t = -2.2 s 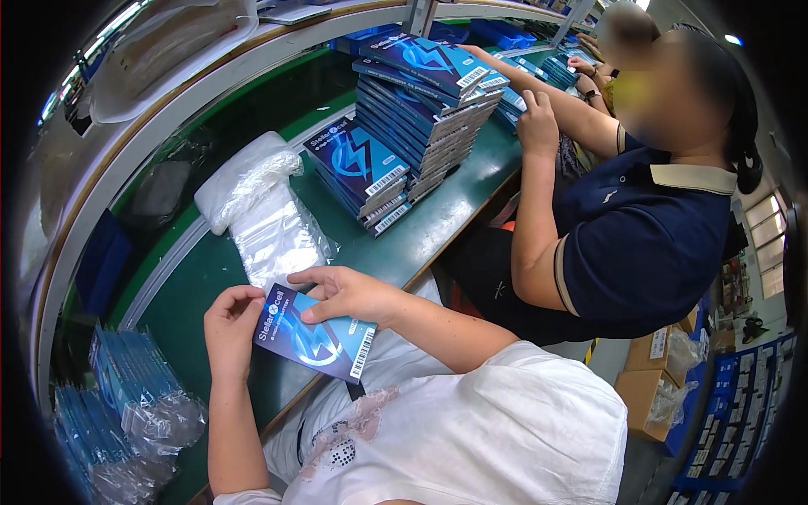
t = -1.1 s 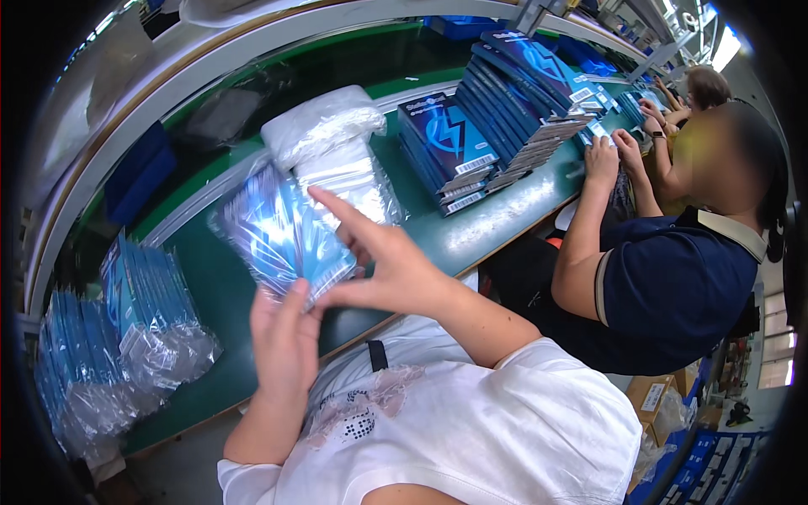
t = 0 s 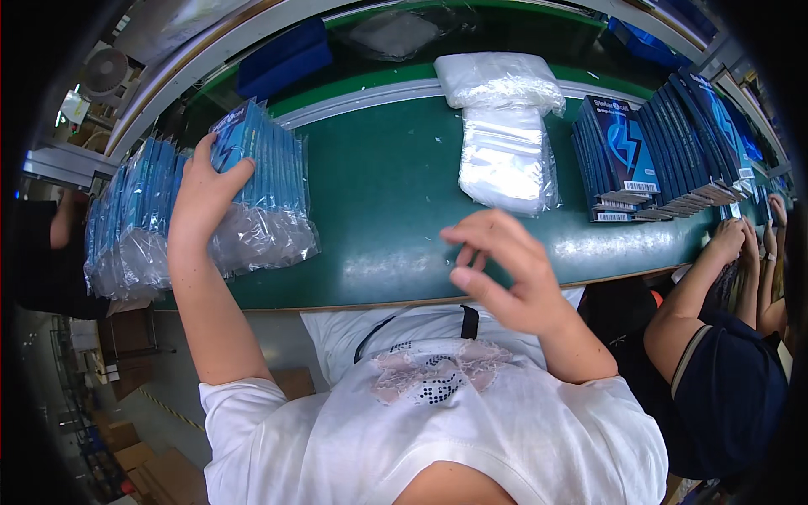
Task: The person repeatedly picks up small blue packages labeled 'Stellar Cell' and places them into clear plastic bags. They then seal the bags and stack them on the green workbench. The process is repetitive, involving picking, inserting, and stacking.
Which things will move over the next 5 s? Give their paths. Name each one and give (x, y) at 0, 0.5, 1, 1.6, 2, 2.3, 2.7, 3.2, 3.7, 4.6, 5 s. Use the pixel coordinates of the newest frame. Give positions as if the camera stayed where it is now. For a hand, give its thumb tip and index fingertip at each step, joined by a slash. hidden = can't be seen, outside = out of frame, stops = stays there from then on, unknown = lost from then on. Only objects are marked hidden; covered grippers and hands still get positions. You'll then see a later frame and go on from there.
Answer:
blue Stellar Cell package: (624, 144) (608, 143) (576, 247) (509, 261) (508, 239) (478, 191) (550, 216) (278, 112) (248, 141) (219, 158) (219, 158)
blue Stellar Cell package: hidden hidden (616, 150) (616, 150) (616, 150) (616, 150) (616, 150) (616, 150) (616, 150) (613, 146) (552, 230)
clear plastic bag: (505, 158) (505, 158) (506, 161) (509, 160) (503, 174) (464, 157) (549, 221) (277, 148) (259, 178) (221, 194) (221, 194)
clear plastic bag: hidden hidden hidden hidden hidden hidden (491, 156) (491, 156) (491, 156) (508, 156) (510, 147)
left hand: (249, 159)/(209, 136) (454, 207)/(470, 175) (473, 196)/(487, 184) (461, 192)/(466, 181) (479, 204)/(468, 189) (474, 179)/(481, 158) (496, 210)/(530, 244) (326, 166)/(292, 79) (260, 146)/(216, 130) (469, 193)/(482, 186) (508, 177)/(509, 174)
right hand: (464, 272)/(455, 236) (593, 153)/(621, 122) (595, 215)/(558, 211) (528, 241)/(514, 205) (529, 225)/(533, 241) (496, 261)/(536, 165) (588, 220)/(586, 209) (472, 282)/(467, 227) (513, 234)/(507, 212) (597, 167)/(626, 135) (561, 206)/(542, 184)

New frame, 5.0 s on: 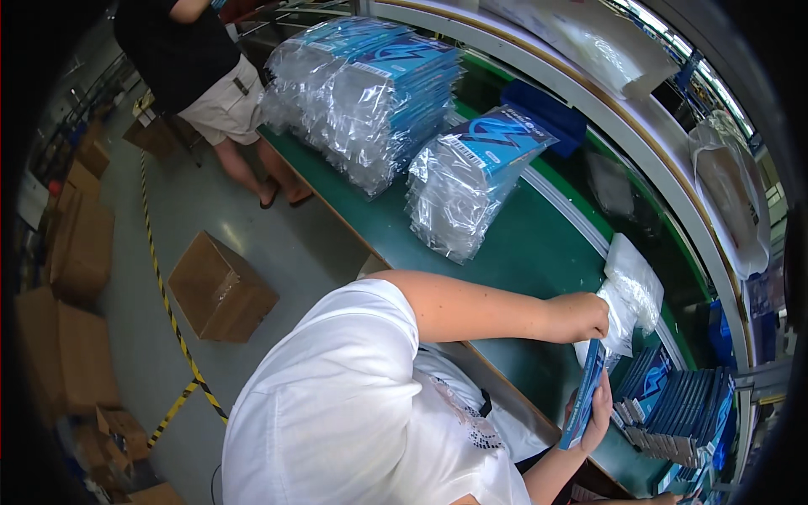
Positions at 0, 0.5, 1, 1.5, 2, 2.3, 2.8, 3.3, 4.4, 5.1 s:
blue Stellar Cell package: (583, 393) (580, 379) (597, 364) (651, 335) (635, 251) (521, 118) (520, 142) stops
blue Stellar Cell package: (651, 381) (651, 381) (651, 381) (651, 381) (651, 381) (651, 381) (655, 376) (649, 373) (567, 389) (563, 377)
clear plastic bag: (611, 326) (613, 320) (617, 331) (645, 351) (619, 268) (501, 148) (509, 157) stops
left hand: (595, 340)/(596, 339) (586, 323)/(593, 324) (603, 340)/(597, 329) (601, 388)/(602, 388) (630, 303)/(638, 252) (521, 151)/(509, 91) (571, 197)/(568, 123) (568, 324)/(579, 330) (579, 332)/(589, 332) (576, 329)/(581, 328)
right hand: (605, 384)/(602, 362) (598, 373)/(603, 353) (617, 371)/(608, 371) (651, 397)/(666, 383) (573, 399)/(592, 364) (585, 384)/(589, 366) (635, 375)/(657, 367) (631, 379)/(669, 366) (593, 388)/(588, 354) (592, 377)/(587, 346)

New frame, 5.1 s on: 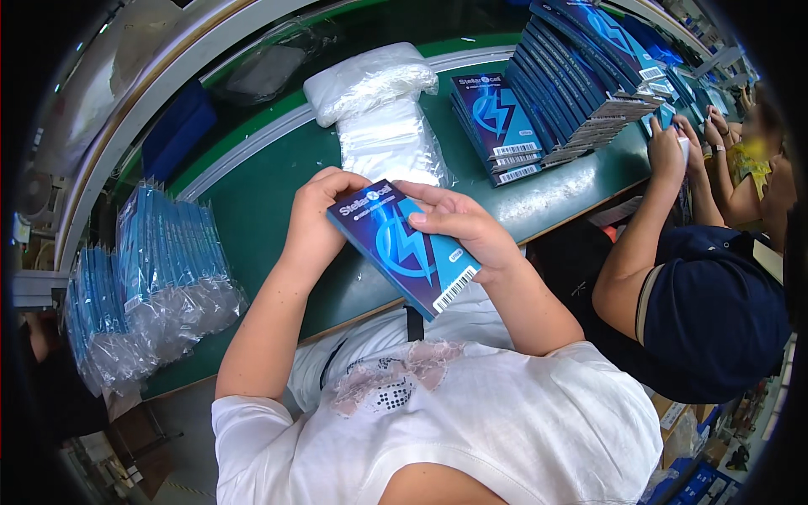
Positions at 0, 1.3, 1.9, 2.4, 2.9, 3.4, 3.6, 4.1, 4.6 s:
blue Stellar Cell package: (404, 247) (396, 116) (97, 208) (127, 232) (141, 234) (144, 232) (141, 236) (134, 242) (134, 243)
clear plastic bag: (389, 151) (403, 145) (106, 219) (132, 256) (148, 257) (155, 252) (152, 257) (142, 264) (142, 264)
left hand: (365, 198)/(369, 190) (382, 255)/(412, 245) (129, 225)/(95, 190) (115, 238)/(107, 231) (114, 250)/(139, 228) (104, 243)/(133, 215) (104, 241)/(133, 214) (104, 252)/(132, 225) (104, 248)/(132, 220)
right hand: (416, 217)/(391, 191) (429, 193)/(435, 141) (367, 305)/(333, 277) (286, 257)/(274, 220) (209, 180)/(236, 183) (149, 166)/(176, 199) (154, 163)/(185, 188) (173, 207)/(214, 215) (170, 180)/(195, 172)

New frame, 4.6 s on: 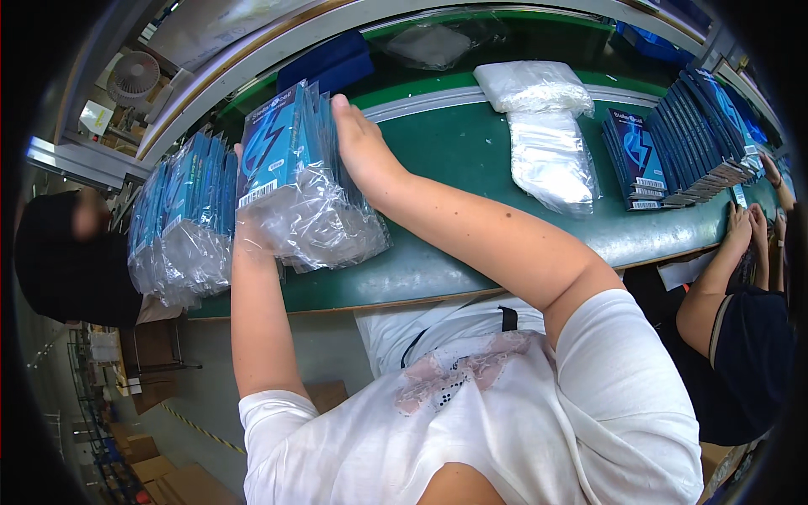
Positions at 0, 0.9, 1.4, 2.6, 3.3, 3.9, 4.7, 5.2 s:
blue Stellar Cell package: (638, 150) (638, 150) (638, 150) (638, 150) (638, 174) (563, 254) (579, 231) (557, 184)
left hand: (235, 136)/(277, 122) (237, 144)/(274, 128) (207, 201)/(244, 149) (213, 256)/(231, 225) (534, 199)/(547, 189) (530, 206)/(541, 194) (536, 175)/(538, 174) (529, 169)/(505, 155)
right hand: (340, 99)/(350, 108) (299, 55)/(304, 91) (320, 52)/(292, 92) (437, 120)/(425, 121) (643, 171)/(646, 146) (579, 236)/(554, 204) (587, 216)/(574, 187) (575, 187)/(578, 188)

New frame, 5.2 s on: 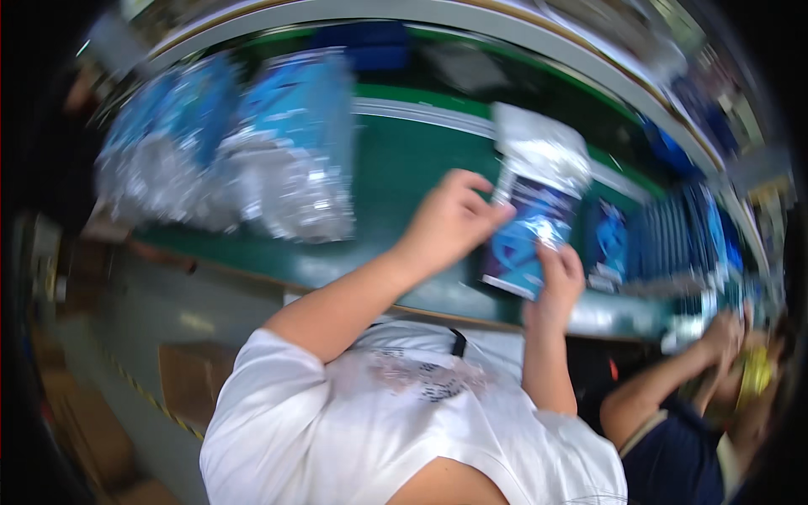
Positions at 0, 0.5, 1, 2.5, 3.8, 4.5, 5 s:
blue Stellar Cell package: (528, 236) (565, 179) (523, 242) hidden (274, 86) stops
blue Stellar Cell package: (610, 242) (610, 242) (610, 242) (596, 236) (507, 310) (496, 247) (521, 266)
clear plastic bag: (537, 208) (559, 188) (516, 251) hidden (262, 111) stops
clear plastic bag: hidden hidden (552, 245) (552, 245) (528, 228) (492, 197) (511, 271)
left hand: (506, 213)/(488, 193) (529, 263)/(541, 249) (505, 246)/(517, 230) (482, 234)/(499, 191) (482, 246)/(484, 241) (489, 231)/(496, 217) (501, 244)/(525, 274)
right hand: (542, 245)/(544, 246) (548, 258)/(592, 217) (449, 368)/(430, 343) (577, 237)/(603, 224) (531, 288)/(527, 272) (488, 315)/(535, 237) (447, 346)/(436, 328)

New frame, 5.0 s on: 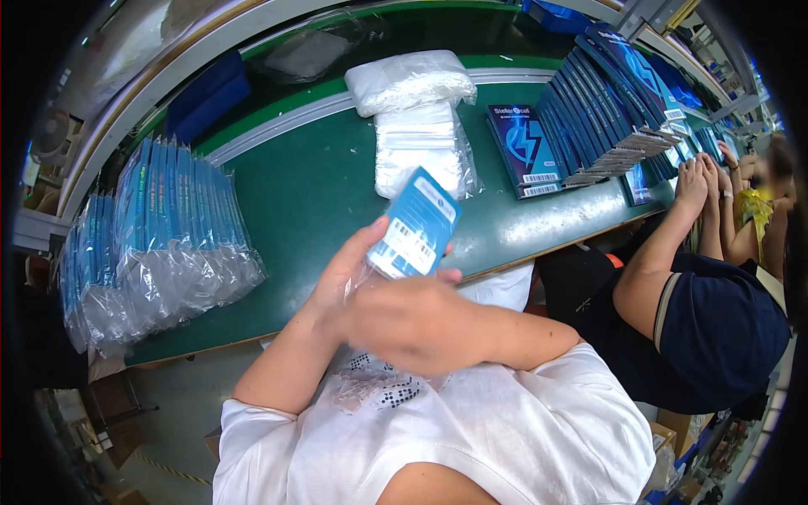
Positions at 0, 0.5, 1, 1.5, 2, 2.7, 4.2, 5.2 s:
blue Stellar Cell package: (414, 227) (69, 168) (127, 202) (124, 211) stops
blue Stellar Cell package: (524, 146) (524, 146) (510, 161) (510, 167) (525, 192) (449, 247) (425, 219) (368, 239)
clear plastic bag: (407, 237) (74, 188) (133, 229) (129, 239) stops
clear plastic bag: (420, 145) (420, 145) (420, 145) (420, 145) (420, 156) (420, 148) (408, 140) (384, 249)
left hand: (381, 216)/(436, 227) (93, 190)/(59, 164) (140, 203)/(116, 196) (108, 226)/(86, 215) (390, 200)/(410, 185) (379, 199)/(398, 188) (393, 181)/(398, 170) (362, 222)/(413, 227)
right hand: (371, 343)/(344, 334) (501, 174)/(526, 143) (494, 174)/(533, 139) (497, 177)/(532, 142) (519, 172)/(545, 145) (470, 221)/(451, 191) (457, 186)/(453, 179) (378, 275)/(357, 262)

